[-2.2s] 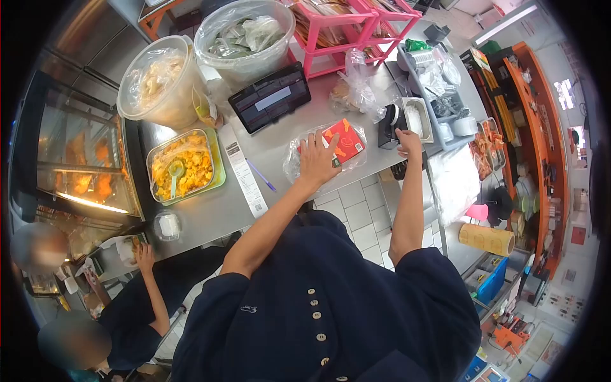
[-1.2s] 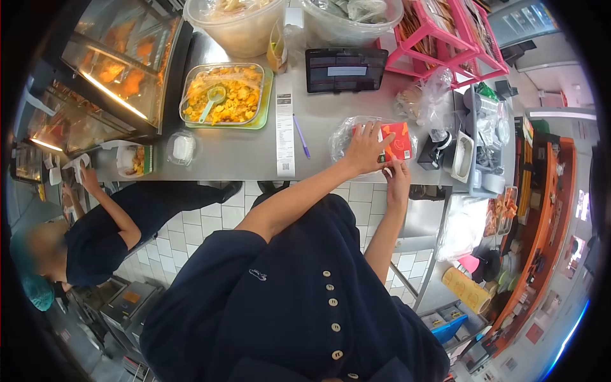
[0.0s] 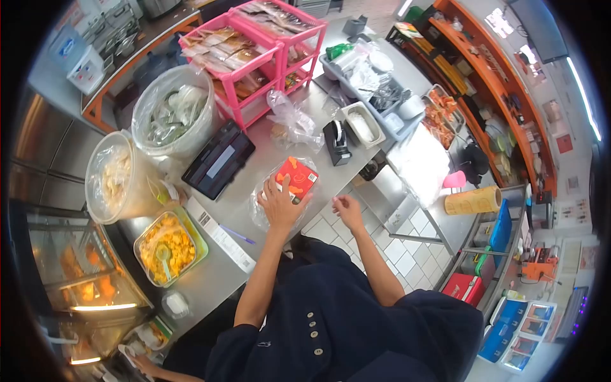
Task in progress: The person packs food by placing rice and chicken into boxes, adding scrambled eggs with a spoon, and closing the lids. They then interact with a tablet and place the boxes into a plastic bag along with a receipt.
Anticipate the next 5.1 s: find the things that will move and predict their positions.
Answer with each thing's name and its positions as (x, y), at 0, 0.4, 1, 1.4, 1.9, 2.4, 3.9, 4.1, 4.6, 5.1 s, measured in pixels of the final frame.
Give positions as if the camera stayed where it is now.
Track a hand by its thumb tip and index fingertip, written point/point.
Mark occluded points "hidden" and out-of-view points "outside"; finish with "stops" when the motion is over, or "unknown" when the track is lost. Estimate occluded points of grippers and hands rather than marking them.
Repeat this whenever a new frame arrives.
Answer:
red printed food box: (290, 185) (290, 185) (290, 185) (290, 185) (290, 185) (290, 185) (290, 185) (290, 185) (290, 185) (271, 192)
clear plastic bag: hidden hidden hidden hidden hidden (371, 72) (349, 158) (353, 150) (342, 148) (302, 193)
left hand: (305, 196)/(285, 176) (305, 199)/(287, 177) (308, 191)/(286, 172) (309, 191)/(287, 171) (307, 154)/(293, 146) (372, 92)/(359, 86) (338, 145)/(338, 146) (337, 137)/(337, 138) (334, 142)/(322, 137) (287, 212)/(254, 188)
right hand: (333, 199)/(333, 201) (364, 96)/(365, 98) (372, 71)/(373, 70) (380, 71)/(379, 72) (386, 66)/(385, 68) (379, 57)/(377, 59) (384, 48)/(382, 50) (375, 59)/(374, 60) (349, 145)/(348, 140) (299, 183)/(301, 191)

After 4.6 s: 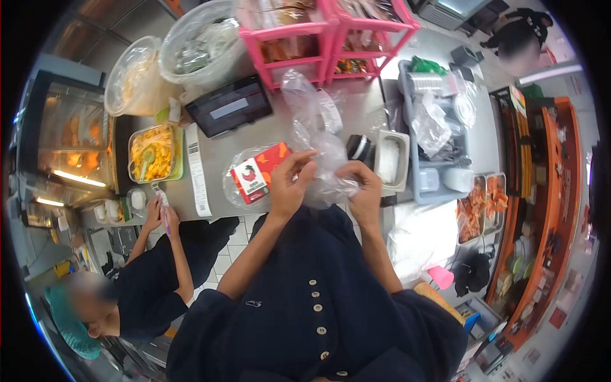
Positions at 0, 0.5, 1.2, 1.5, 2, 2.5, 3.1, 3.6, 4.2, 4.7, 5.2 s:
red printed food box: (261, 173) (252, 167) (275, 173) (276, 175) (272, 179) (273, 170) stops
clear plastic bag: (327, 179) (276, 186) (272, 179) (275, 180) (266, 181) (263, 172) stops
wrapped white rice portion: (137, 199) (137, 199) (137, 199) (137, 199) (137, 199) (137, 199) (137, 199) (135, 190) (278, 185) (264, 173) (245, 167)
left hand: (317, 169)/(313, 154) (248, 195)/(229, 157) (240, 172)/(224, 163) (238, 176)/(243, 182) (234, 191)/(242, 196) (196, 196)/(201, 194) (133, 201)/(132, 207) (126, 194)/(126, 197) (242, 181)/(270, 162) (256, 205)/(229, 166) (233, 192)/(237, 185)
right hand: (335, 182)/(337, 176) (275, 177)/(277, 184) (309, 158)/(311, 161) (319, 158)/(313, 160) (280, 197)/(296, 166) (293, 160)/(309, 136) (283, 178)/(303, 152) (289, 166)/(308, 142) (314, 154)/(305, 143) (299, 175)/(304, 151) (241, 207)/(239, 159)

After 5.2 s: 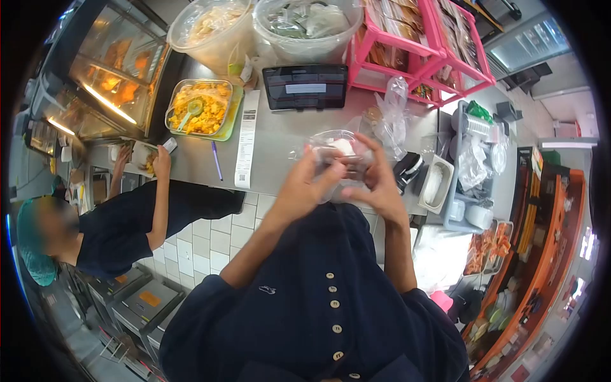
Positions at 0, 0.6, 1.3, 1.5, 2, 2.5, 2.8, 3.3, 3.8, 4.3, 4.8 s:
red printed food box: (339, 162) (338, 158) (336, 153) (337, 123) (311, 90) (315, 155) stops
clear plastic bag: (336, 160) (338, 155) (338, 137) (348, 108) (299, 91) (318, 157) (314, 154) (308, 152) stops
wrapped white rice portion: (341, 149) (340, 163) hidden hidden hidden (319, 162) (307, 149) stops
thin white cable tie: hidden hidden hidden hidden hidden hidden (445, 154) (321, 150) (316, 158) (319, 151) (319, 149)
left hand: (342, 168)/(340, 163) (346, 167)/(348, 127) (350, 99)/(345, 95) (376, 70)/(367, 54) (306, 59)/(295, 46) (336, 150)/(328, 142) (313, 158)/(315, 151) (307, 154)/(314, 147) (314, 150)/(312, 151) stops
right hand: (345, 185)/(355, 139) (319, 180)/(332, 154) (384, 105)/(366, 116) (365, 142)/(348, 136) (441, 166)/(426, 166) (446, 163)/(452, 161) (459, 162)/(460, 161) (331, 146)/(337, 145) (319, 158)/(319, 161) (326, 145)/(323, 147) (327, 144)/(324, 147)

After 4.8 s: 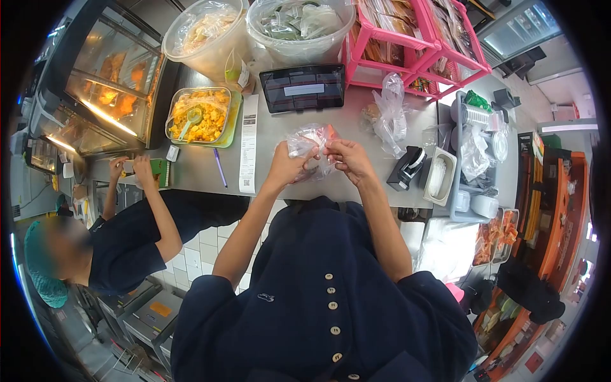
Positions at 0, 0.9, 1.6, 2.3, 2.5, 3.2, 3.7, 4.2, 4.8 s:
long white paper receipt: (248, 146) (248, 146) (248, 146) (255, 152) (262, 154) (277, 208) (261, 210) (251, 205) (253, 204)
left hand: (319, 149)/(316, 150) (318, 152)/(319, 139) (261, 129)/(250, 118) (260, 125)/(252, 117) (258, 124)/(249, 119) (276, 222)/(278, 212) (260, 213)/(265, 209) (254, 202)/(254, 199) (254, 202)/(254, 200)
right hand: (329, 143)/(327, 147) (329, 143)/(333, 137) (325, 116)/(322, 92) (327, 116)/(325, 92) (327, 117)/(324, 95) (298, 124)/(288, 105) (302, 123)/(293, 103) (320, 117)/(316, 99) (329, 121)/(323, 102)

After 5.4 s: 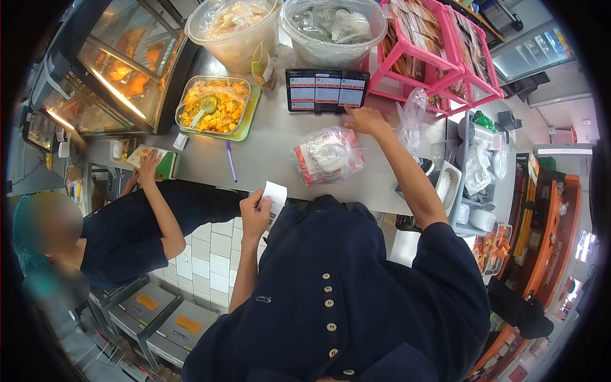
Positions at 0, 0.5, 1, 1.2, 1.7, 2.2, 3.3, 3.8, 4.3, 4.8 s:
red printed food box: (327, 158) (327, 158) (327, 158) (327, 158) (327, 158) (327, 158) (323, 160) (326, 159) (327, 153) (338, 148)
clear plastic bag: (327, 155) (327, 155) (327, 155) (327, 155) (327, 155) (327, 155) (325, 157) (328, 157) (329, 149) (338, 146)
wrapped white rice portion: (327, 154) (327, 154) (327, 154) (327, 154) (327, 154) (327, 154) (327, 154) (330, 152) (331, 148) (338, 147)
long white paper receipt: (274, 202) (286, 204) (332, 202) (337, 206) (344, 199) (343, 202) (340, 177) (342, 174) (347, 166) (356, 161)
left hand: (267, 197)/(266, 201) (283, 193)/(282, 194) (334, 196)/(332, 194) (341, 201)/(339, 199) (358, 196)/(353, 194) (362, 193)/(357, 195) (308, 197)/(306, 186) (302, 177)/(302, 170) (324, 191)/(325, 188) (343, 187)/(344, 183)
right hand: (347, 126)/(346, 106) (388, 138)/(384, 130) (430, 191)/(438, 191) (415, 186)/(411, 190) (401, 200)/(396, 203) (364, 196)/(371, 191) (379, 158)/(389, 158) (365, 141)/(375, 132) (387, 153)/(381, 148) (413, 197)/(418, 194)

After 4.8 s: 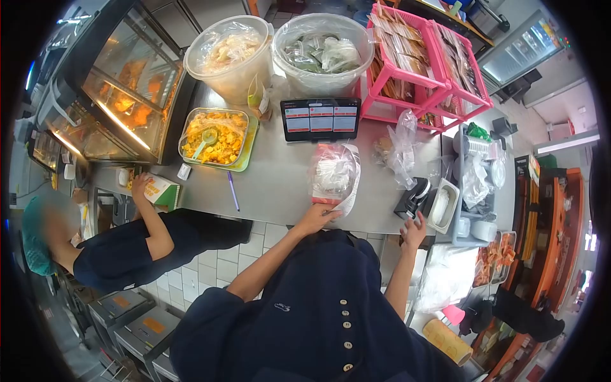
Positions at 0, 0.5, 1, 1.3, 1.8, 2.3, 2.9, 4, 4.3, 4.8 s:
red printed food box: (332, 176) (332, 176) (332, 176) (332, 176) (332, 176) (336, 187) (408, 298) hidden hidden hidden
clear plastic bag: (333, 174) (333, 174) (333, 174) (333, 174) (333, 174) (335, 183) (408, 300) hidden hidden hidden
wrapped white rice portion: (333, 175) (333, 175) (333, 175) (333, 175) (333, 175) (369, 241) (401, 308) hidden hidden hidden
long white paper receipt: (352, 186) (352, 184) (348, 187) (347, 187) (346, 187) (341, 211) (435, 303) hidden hidden hidden
left hand: (340, 213)/(342, 209) (340, 213)/(341, 209) (331, 214)/(330, 210) (330, 213)/(331, 210) (325, 218)/(323, 214) (309, 180)/(308, 172) (382, 263)/(382, 263) (364, 253)/(362, 248) (340, 240)/(339, 236) (197, 191)/(199, 191)
right hand: (411, 216)/(416, 212) (409, 219)/(407, 220) (367, 198)/(365, 201) (354, 193)/(356, 202) (359, 187)/(360, 189) (338, 175)/(335, 161) (423, 316)/(417, 310) (431, 368)/(427, 368) (437, 297)/(444, 300) (255, 212)/(254, 204)

